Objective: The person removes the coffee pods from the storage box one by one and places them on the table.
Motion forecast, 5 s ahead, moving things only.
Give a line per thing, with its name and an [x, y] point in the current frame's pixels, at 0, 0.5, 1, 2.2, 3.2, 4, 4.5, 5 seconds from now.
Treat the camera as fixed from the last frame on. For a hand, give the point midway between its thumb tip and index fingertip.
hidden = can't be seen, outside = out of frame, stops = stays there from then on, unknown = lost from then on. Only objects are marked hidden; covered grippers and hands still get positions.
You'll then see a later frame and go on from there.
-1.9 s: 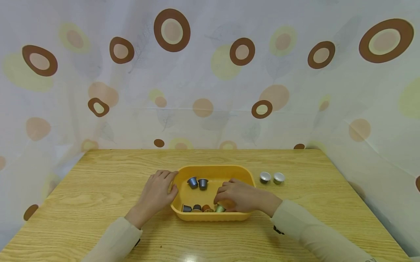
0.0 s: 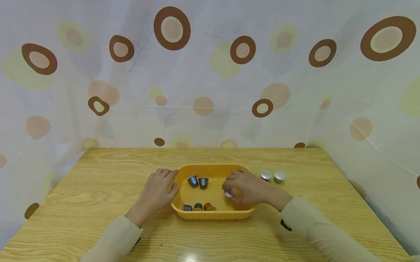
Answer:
light green coffee pod: [230, 193] [237, 185] [249, 175] [273, 182] [274, 186] stops
right hand: [231, 193] [238, 184] [249, 174] [272, 181] [273, 185] [273, 185] [269, 178] [261, 175]

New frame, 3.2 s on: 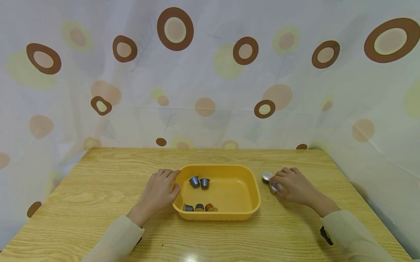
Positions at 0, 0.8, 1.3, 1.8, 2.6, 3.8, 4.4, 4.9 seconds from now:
right hand: [275, 187] [275, 186] [271, 179] [263, 176] [244, 184] [222, 199] [217, 204] [217, 207]

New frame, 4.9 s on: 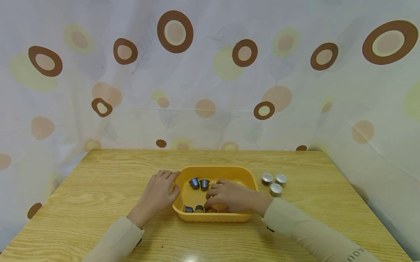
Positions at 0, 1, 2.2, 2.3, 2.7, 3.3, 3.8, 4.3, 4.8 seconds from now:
copper-orange coffee pod: [211, 210] [210, 209] [212, 208] [213, 207] [216, 204] [224, 195] [234, 187] [243, 178] [255, 171]
right hand: [216, 208] [213, 202] [216, 205] [216, 205] [219, 203] [226, 195] [235, 186] [245, 177] [256, 171]

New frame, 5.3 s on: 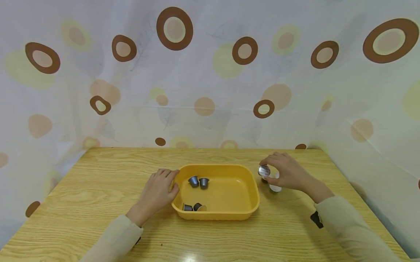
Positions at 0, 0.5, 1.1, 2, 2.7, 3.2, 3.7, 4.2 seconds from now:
copper-orange coffee pod: [264, 171] [265, 179] [263, 184] stops
right hand: [265, 171] [266, 178] [264, 183] [264, 184] [263, 183] [261, 176] [253, 173] [242, 181]

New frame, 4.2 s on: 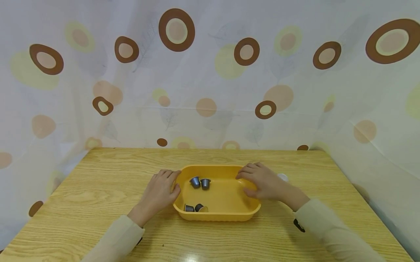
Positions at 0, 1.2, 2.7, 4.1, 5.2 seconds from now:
black coffee pod: [201, 208] [201, 208] [200, 208] [202, 206] [212, 199]
right hand: [244, 182] [220, 198] [205, 207] [207, 202] [215, 198]

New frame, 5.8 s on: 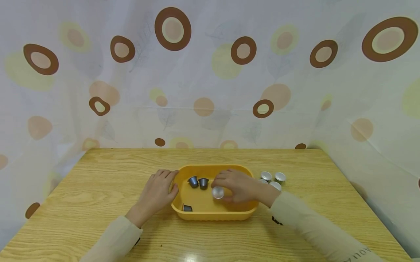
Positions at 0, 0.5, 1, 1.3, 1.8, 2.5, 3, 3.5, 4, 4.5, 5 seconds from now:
black coffee pod: [218, 192] [227, 186] [236, 178] [243, 174] [255, 170] [275, 173] [286, 177] [292, 184] stops
right hand: [221, 192] [230, 185] [239, 177] [245, 174] [256, 170] [277, 173] [287, 177] [292, 184] stops

